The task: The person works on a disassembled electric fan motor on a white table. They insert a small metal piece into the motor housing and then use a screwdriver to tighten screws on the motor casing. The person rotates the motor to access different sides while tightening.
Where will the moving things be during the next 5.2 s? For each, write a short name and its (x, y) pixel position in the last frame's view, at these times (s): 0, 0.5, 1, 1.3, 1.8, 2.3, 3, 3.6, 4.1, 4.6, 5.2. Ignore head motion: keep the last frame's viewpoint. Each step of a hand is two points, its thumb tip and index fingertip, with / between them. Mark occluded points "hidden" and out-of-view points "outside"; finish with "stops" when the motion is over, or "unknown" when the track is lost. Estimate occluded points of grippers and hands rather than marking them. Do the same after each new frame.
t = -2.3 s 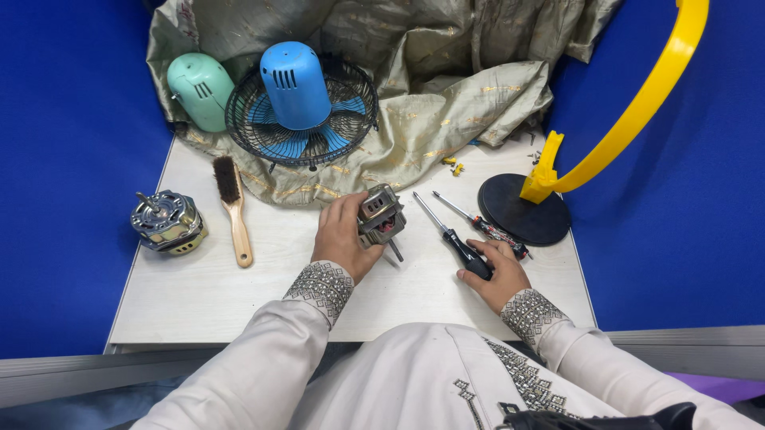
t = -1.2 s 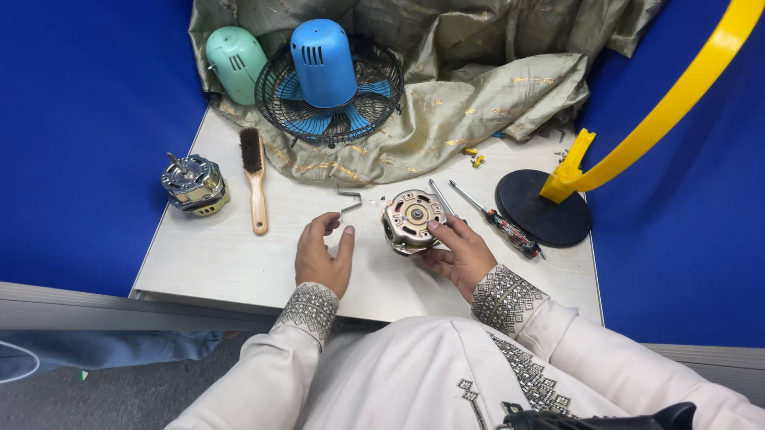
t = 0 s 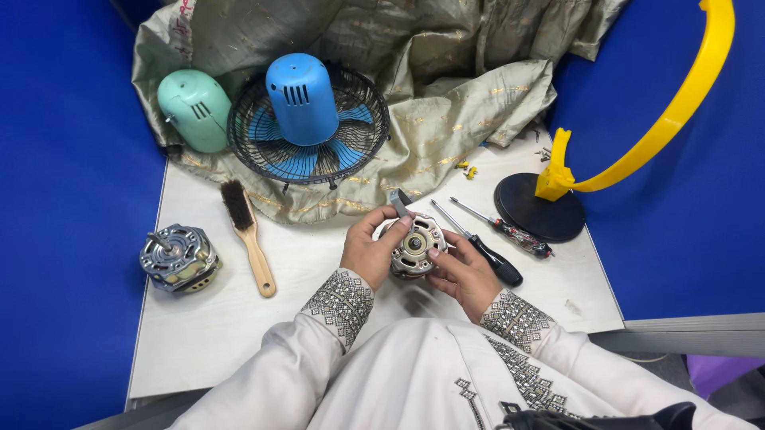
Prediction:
round silver fan motor: (414, 246) (421, 248) (428, 238) (423, 237) (425, 241) (420, 241) (421, 237) (426, 237) stops
small U-shaped metal bracket: (399, 204) (421, 211) (473, 195) (482, 206) (426, 219) (422, 225) (428, 218) (433, 220) stops
curved yellow stand with round black base: (556, 182) (556, 182) (556, 182) (556, 182) (556, 182) (556, 182) (556, 182) (549, 174) (532, 165) stops
left hand: (406, 223)/(409, 220) (422, 232)/(421, 224) (422, 218)/(431, 213) (409, 220)/(428, 211) (397, 219)/(425, 209) (399, 223)/(423, 208) (400, 224)/(422, 210) (408, 222)/(428, 209) (411, 224)/(428, 212) stops
right hand: (436, 253)/(437, 233) (444, 228)/(446, 205) (476, 190)/(465, 188) (490, 205)/(472, 196) (443, 219)/(432, 202) (435, 230)/(422, 215) (512, 209)/(536, 189) (557, 163)/(561, 173) (565, 202)/(578, 176) (567, 174)/(576, 160) (563, 166)/(570, 160)

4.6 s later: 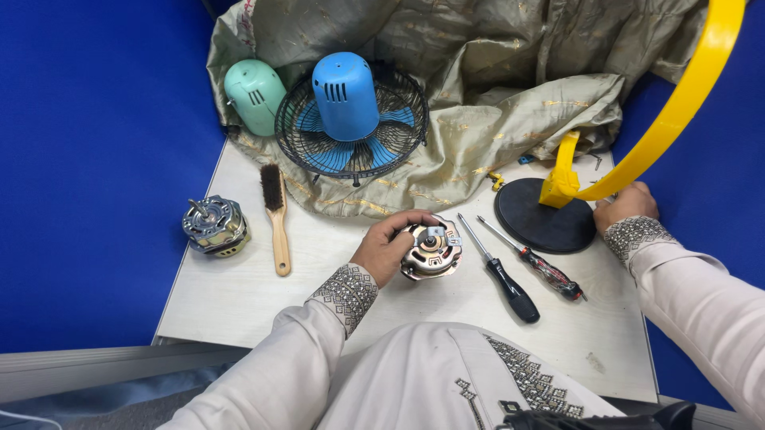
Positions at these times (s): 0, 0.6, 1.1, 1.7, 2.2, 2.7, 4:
small metal screw: hidden hidden hidden (625, 224) (478, 239) (458, 233) (457, 238)
right hand: (601, 203)/(613, 189) (599, 194)/(608, 188) (597, 195)/(610, 190) (620, 228)/(631, 219) (486, 241)/(490, 231) (465, 237)/(466, 228) (466, 243)/(463, 232)

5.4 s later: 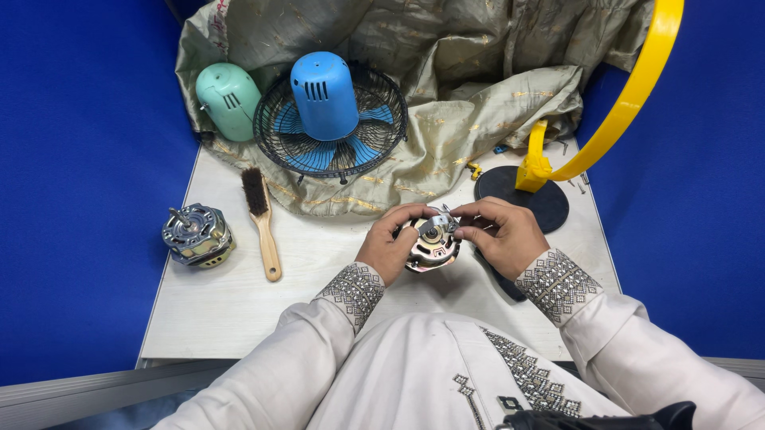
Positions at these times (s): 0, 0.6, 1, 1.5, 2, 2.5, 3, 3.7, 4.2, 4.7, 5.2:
small U-shaped metal bracket: (436, 223) (436, 223) (436, 222) (433, 218) (435, 218) (427, 213) (427, 216) (433, 222) (433, 222) (432, 223) (418, 237)
black-handled screwdriver: (503, 281) (503, 281) (503, 281) (503, 281) (503, 281) (492, 260) (517, 246) (545, 167) (535, 171) (527, 169) (418, 180)
left hand: (413, 233)/(432, 216) (414, 233)/(433, 216) (413, 233)/(431, 216) (410, 230)/(429, 212) (412, 229)/(431, 211) (407, 226)/(423, 208) (406, 226)/(425, 210) (449, 249)/(434, 215) stops
right hand: (461, 234)/(456, 215) (456, 231)/(451, 220) (459, 229)/(456, 218) (456, 231)/(459, 217) (459, 230)/(458, 211) (497, 263)/(505, 246) (519, 261)/(533, 240) (553, 155)/(562, 131) (545, 162)/(555, 140) (513, 169)/(572, 106) (420, 205)/(420, 187)

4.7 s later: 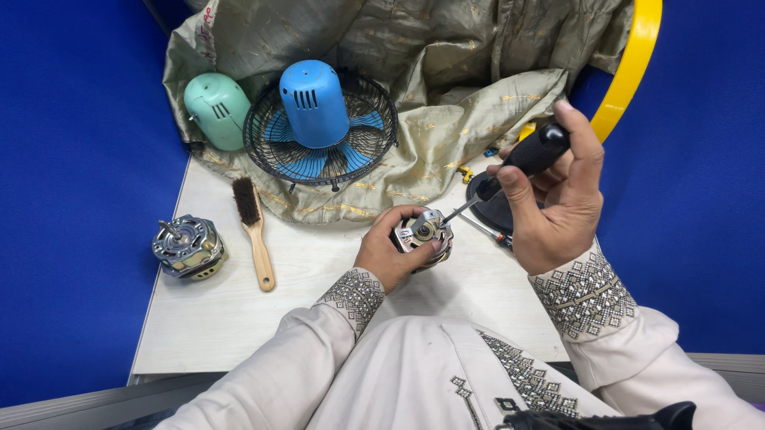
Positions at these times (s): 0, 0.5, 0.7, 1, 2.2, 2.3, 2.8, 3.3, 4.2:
small U-shaped metal bracket: (423, 223) (410, 238) (420, 233) (428, 231) (429, 232) (429, 232) (424, 227) (426, 230) (431, 235)
black-handled screwdriver: (514, 168) (408, 182) (426, 178) (637, 73) (498, 163) (502, 164) (499, 163) stops
right hand: (501, 169)/(556, 106) (411, 207)/(411, 188) (426, 191)/(431, 181) (594, 117)/(590, 98) (467, 191)/(561, 110) (484, 170)/(554, 107) (519, 165)/(536, 104) (481, 157)/(499, 103) (474, 154)/(493, 90)

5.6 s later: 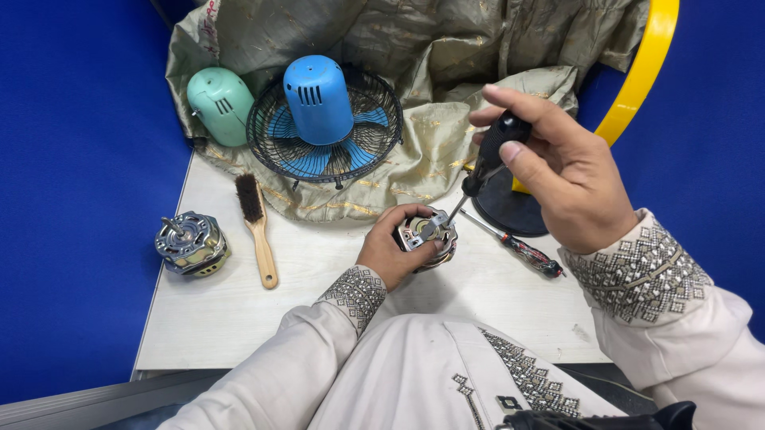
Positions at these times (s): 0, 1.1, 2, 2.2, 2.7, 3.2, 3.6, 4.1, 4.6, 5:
small U-shaped metal bracket: (428, 229) (433, 235) (429, 230) (429, 228) (436, 238) (416, 224) (413, 223) (420, 230) stops
black-handled screwdriver: (486, 162) (485, 168) (500, 166) (492, 161) (496, 176) (497, 163) (491, 160) (483, 156) (483, 169) (482, 167)
right hand: (504, 155)/(491, 104) (479, 151)/(479, 112) (486, 146)/(513, 107) (507, 159)/(509, 103) (501, 143)/(513, 108) (492, 148)/(522, 103) (486, 140)/(515, 96) (489, 129)/(487, 75) (477, 144)/(491, 95) (478, 140)/(496, 100)

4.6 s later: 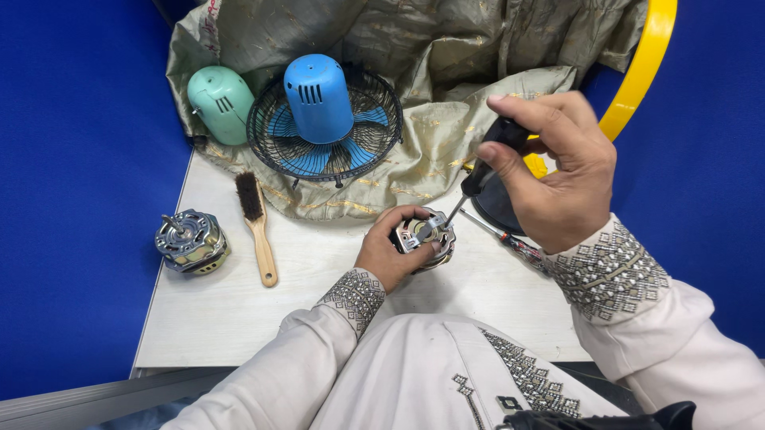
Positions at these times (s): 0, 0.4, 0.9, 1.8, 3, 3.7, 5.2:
small U-shaped metal bracket: (424, 232) (423, 231) (422, 230) (419, 229) (420, 229) (417, 229) (427, 216)
black-handled screwdriver: (484, 168) (483, 166) (483, 160) (482, 160) (483, 160) (482, 224) (507, 240)
left hand: (436, 248)/(427, 216) (436, 249)/(426, 216) (436, 249)/(426, 217) (433, 245)/(424, 215) (433, 248)/(424, 217) (432, 246)/(423, 215) (418, 222)/(417, 217)
right hand: (478, 143)/(492, 94) (479, 139)/(498, 99) (507, 152)/(500, 101) (488, 132)/(495, 85) (498, 156)/(504, 101) (459, 243)/(453, 215) (499, 195)/(481, 182)

